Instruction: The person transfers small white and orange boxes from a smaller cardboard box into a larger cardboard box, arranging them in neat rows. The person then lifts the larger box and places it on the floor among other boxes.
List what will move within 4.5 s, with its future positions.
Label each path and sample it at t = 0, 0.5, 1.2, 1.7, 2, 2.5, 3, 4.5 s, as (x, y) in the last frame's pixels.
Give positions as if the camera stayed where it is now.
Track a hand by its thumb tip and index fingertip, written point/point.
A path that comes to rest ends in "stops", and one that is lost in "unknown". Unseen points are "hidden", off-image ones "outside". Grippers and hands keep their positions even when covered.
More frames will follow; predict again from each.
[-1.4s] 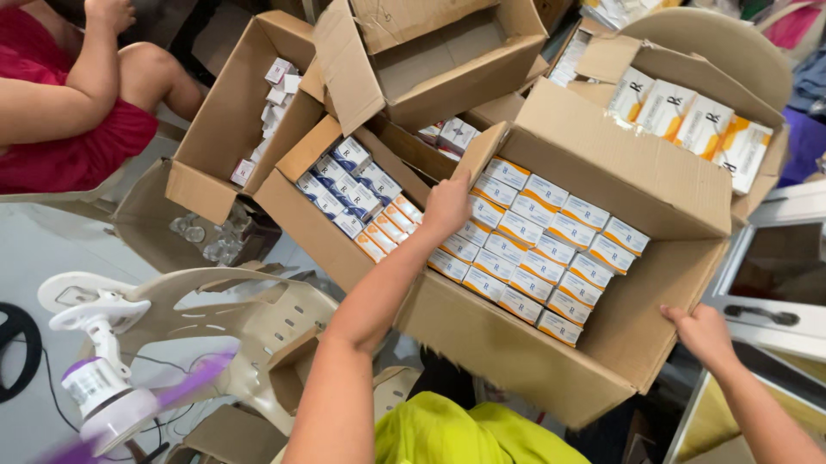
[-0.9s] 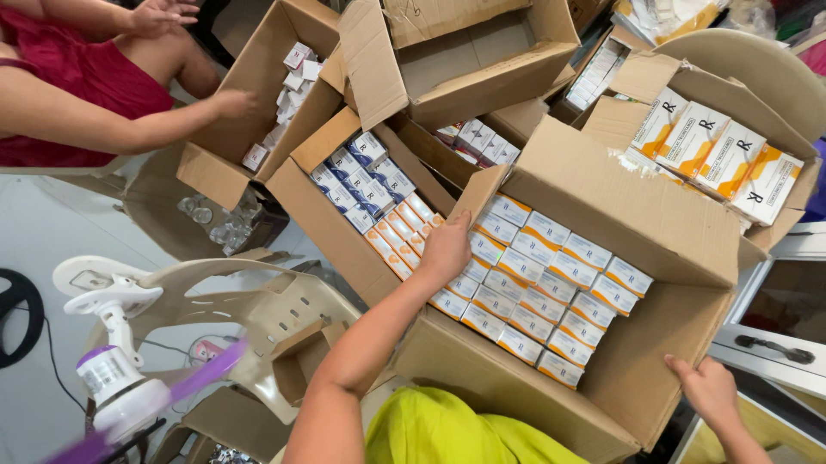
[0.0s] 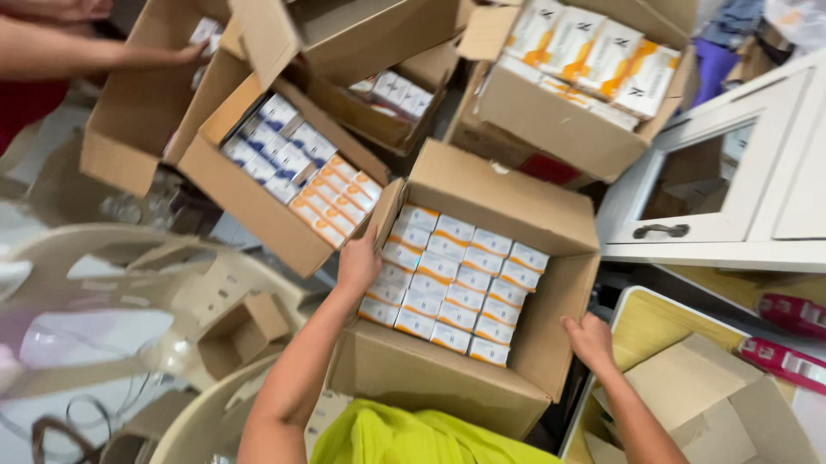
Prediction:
large cardboard box of white and orange packs: (465, 290) (470, 258) (456, 253) (465, 243) (468, 243) (460, 256) stops
small empty cardboard box: (707, 415) (707, 415) (707, 415) (707, 415) (707, 415) (707, 415) (707, 415) outside
left hand: (376, 252)/(373, 226) (389, 230)/(388, 210) (381, 219)/(385, 209) (387, 211)/(388, 206) (387, 220)/(387, 204) (455, 288)/(450, 267) (602, 304)/(599, 288) (509, 50)/(472, 12)
right hand: (562, 318)/(572, 322) (545, 293)/(553, 294) (524, 288)/(533, 292) (528, 278)/(538, 280) (525, 269)/(537, 265) (495, 286)/(499, 270) (671, 341)/(676, 329) (663, 116)/(726, 88)

